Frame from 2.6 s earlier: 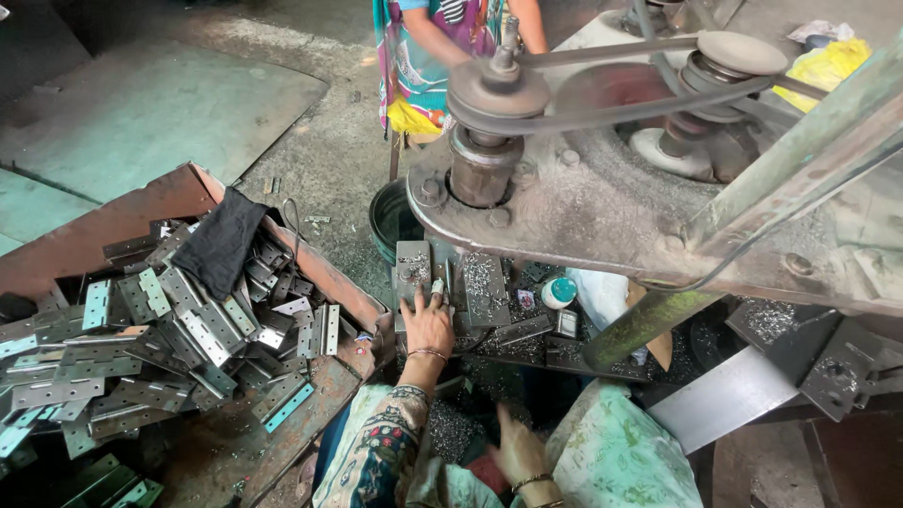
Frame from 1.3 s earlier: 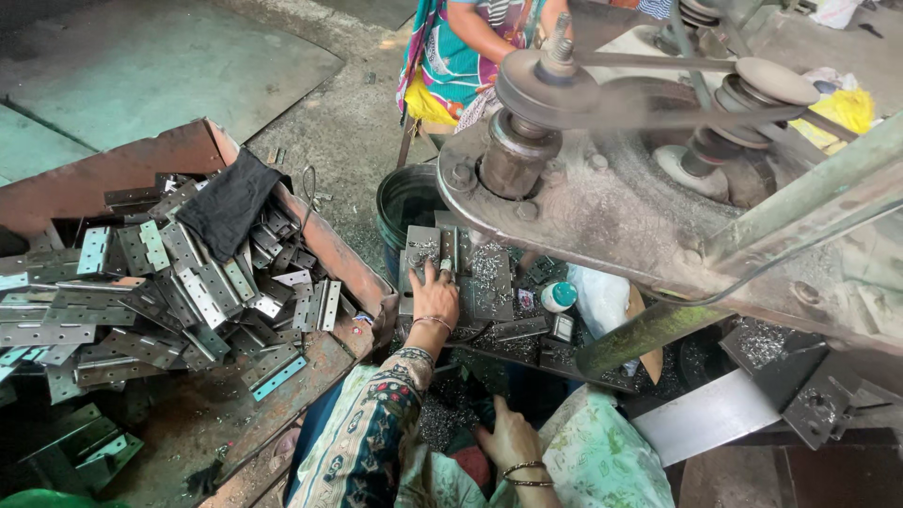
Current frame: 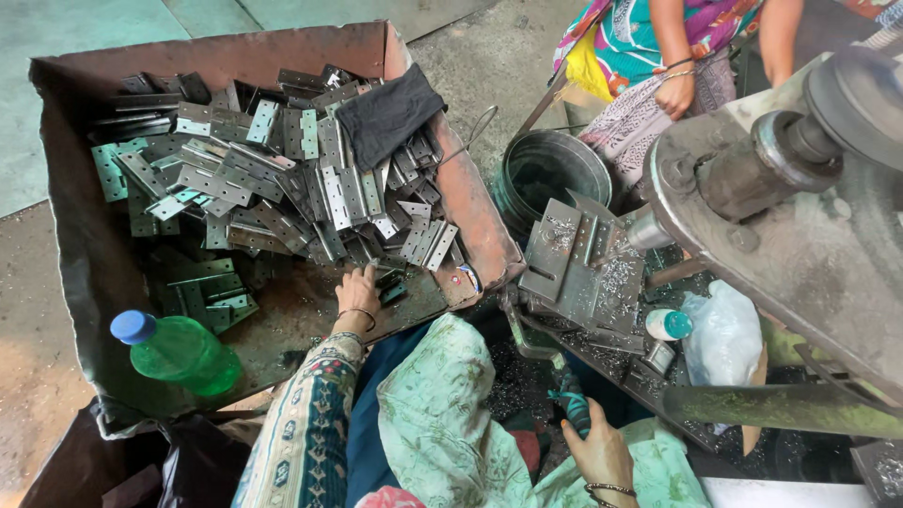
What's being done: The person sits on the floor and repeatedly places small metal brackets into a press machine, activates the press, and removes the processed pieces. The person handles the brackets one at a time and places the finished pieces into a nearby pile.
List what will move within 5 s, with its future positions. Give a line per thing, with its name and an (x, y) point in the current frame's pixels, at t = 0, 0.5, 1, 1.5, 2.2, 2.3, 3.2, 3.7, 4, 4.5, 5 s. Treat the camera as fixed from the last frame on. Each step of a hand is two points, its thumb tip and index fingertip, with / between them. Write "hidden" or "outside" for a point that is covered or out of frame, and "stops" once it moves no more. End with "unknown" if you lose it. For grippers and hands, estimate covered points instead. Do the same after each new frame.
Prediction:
steel hinge with holes: (384, 285) (452, 255) (588, 284) (593, 271) (594, 263) (584, 269) (590, 247) (580, 293) (581, 317) (604, 335) (581, 312)
press lever with teal-wrapped handle: (571, 402) (565, 406) (569, 406) (554, 419) (555, 422) (553, 425) (551, 421) (571, 414) (570, 409) hidden hidden
left hand: (377, 294)/(375, 267) (444, 279)/(433, 257) (555, 315)/(562, 294) (572, 304)/(564, 290) (565, 290)/(565, 281) (562, 289)/(565, 277) (570, 263)/(573, 254) (559, 319)/(557, 302) (550, 342)/(558, 328) (566, 315)/(571, 300) (559, 336)/(564, 312)
right hand: (564, 423)/(586, 398) (559, 421)/(586, 399) (557, 424)/(587, 398) (545, 431)/(573, 412) (541, 436)/(568, 420) (546, 435)/(575, 415) (542, 433)/(566, 420) (560, 428)/(586, 411) (559, 426)/(585, 410) (605, 353)/(614, 343) (579, 351)/(589, 314)

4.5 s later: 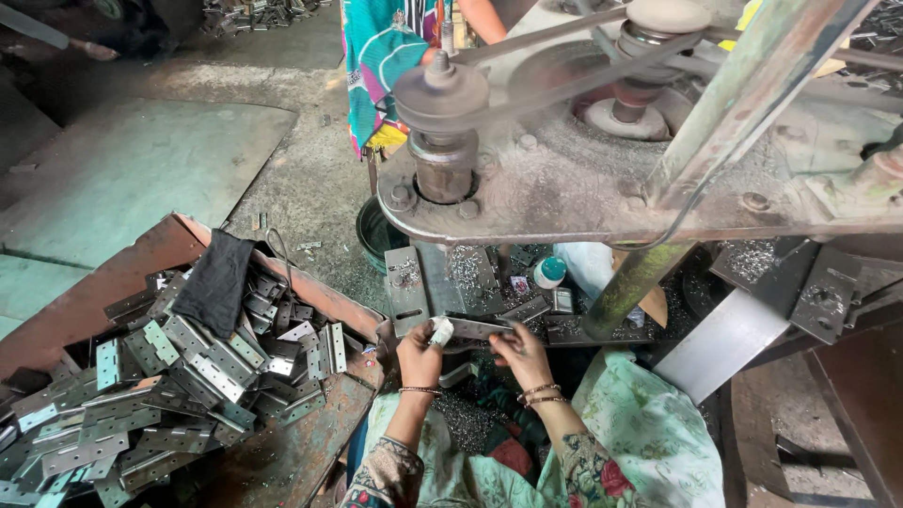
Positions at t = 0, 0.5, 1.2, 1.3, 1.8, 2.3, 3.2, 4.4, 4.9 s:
steel hinge with holes: (470, 330) (447, 326) (438, 303) (437, 299) (439, 296) (436, 289) (434, 281) hidden hidden
left hand: (440, 335)/(438, 321) (451, 353)/(444, 332) (447, 337)/(442, 322) (447, 335)/(441, 319) (447, 331)/(441, 316) (444, 318)/(439, 307) (439, 325)/(436, 314) (344, 403)/(335, 386) (319, 416)/(315, 400)
right hand: (492, 340)/(497, 327) (479, 352)/(464, 319) (513, 447)/(516, 396) (515, 446)/(518, 398) (504, 433)/(516, 396) (504, 430)/(517, 400) (502, 442)/(519, 415) (508, 423)/(516, 388) (509, 427)/(518, 393)

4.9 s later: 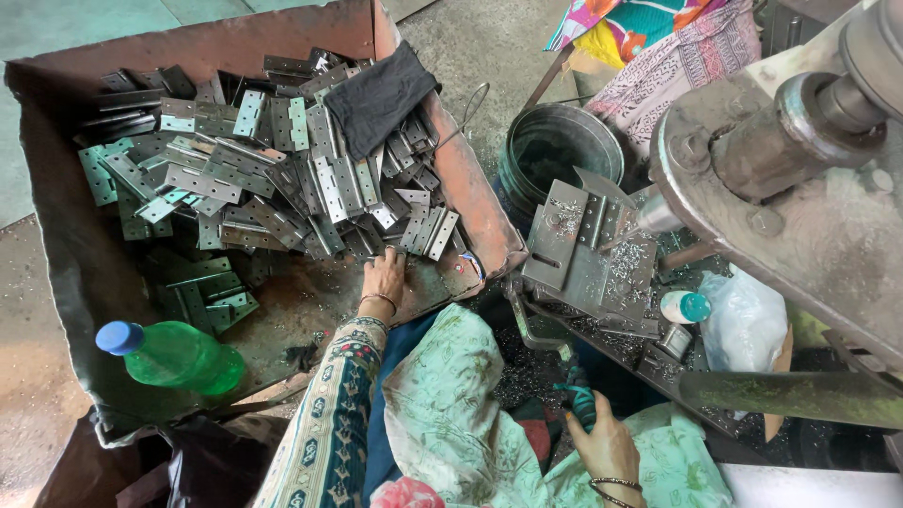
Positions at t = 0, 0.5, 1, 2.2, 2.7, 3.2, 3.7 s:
steel hinge with holes: (381, 260) (382, 261) (386, 260) (556, 273) (608, 297) (608, 259) (620, 271)
press lever with teal-wrapped handle: (581, 405) (581, 402) (580, 397) (587, 401) (592, 409) (587, 410) (603, 426)
left hand: (396, 276)/(400, 260) (376, 275)/(359, 255) (366, 260)/(346, 251) (541, 275)/(516, 249) (600, 374)/(608, 340) (587, 333)/(594, 309) (538, 434)/(551, 408)
right hand: (568, 416)/(593, 392) (567, 415)/(593, 391) (567, 411)/(593, 388) (572, 417)/(602, 396) (577, 419)/(599, 401) (575, 427)/(604, 400) (585, 469)/(626, 428)

